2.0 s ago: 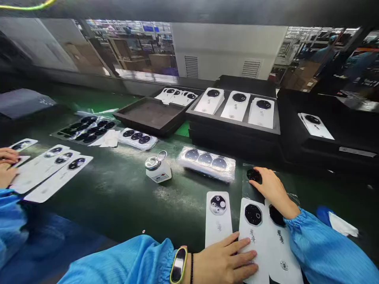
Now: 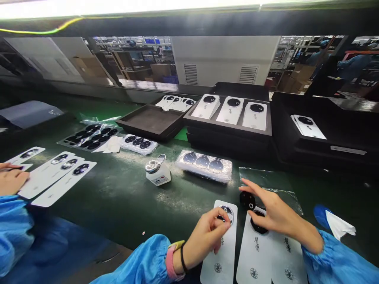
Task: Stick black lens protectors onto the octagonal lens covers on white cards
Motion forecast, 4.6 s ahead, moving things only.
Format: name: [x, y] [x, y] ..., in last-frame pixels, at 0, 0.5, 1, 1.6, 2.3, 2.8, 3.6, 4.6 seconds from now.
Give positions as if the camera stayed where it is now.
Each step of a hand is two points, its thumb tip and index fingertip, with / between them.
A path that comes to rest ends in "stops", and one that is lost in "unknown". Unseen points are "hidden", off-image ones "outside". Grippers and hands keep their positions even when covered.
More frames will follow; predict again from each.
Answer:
black lens protector: [248, 200] [227, 215] [224, 214] stops
left hand: [233, 224]/[227, 227] [225, 210]/[216, 218] [218, 214]/[214, 221] [212, 242]/[225, 231] [214, 243]/[224, 230] [215, 242]/[223, 225] [209, 243]/[222, 225] [210, 243]/[222, 225]
right hand: [252, 207]/[237, 179] [234, 216]/[219, 194] [228, 204]/[227, 206] [227, 207]/[224, 210] [226, 207]/[222, 211] [227, 206]/[222, 211] [229, 206]/[222, 213] [235, 208]/[224, 214]

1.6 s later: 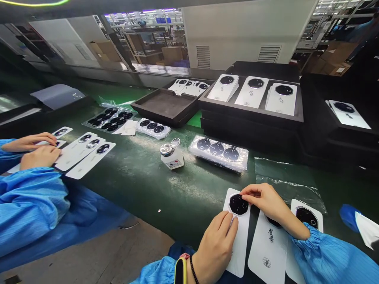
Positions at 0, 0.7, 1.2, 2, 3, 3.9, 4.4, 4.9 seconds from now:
right hand: [242, 196]/[239, 199] [240, 196]/[236, 199] [241, 195]/[236, 199] [244, 195]/[235, 201] [250, 198]/[238, 202] [256, 224]/[240, 212] [261, 218]/[246, 211] unknown

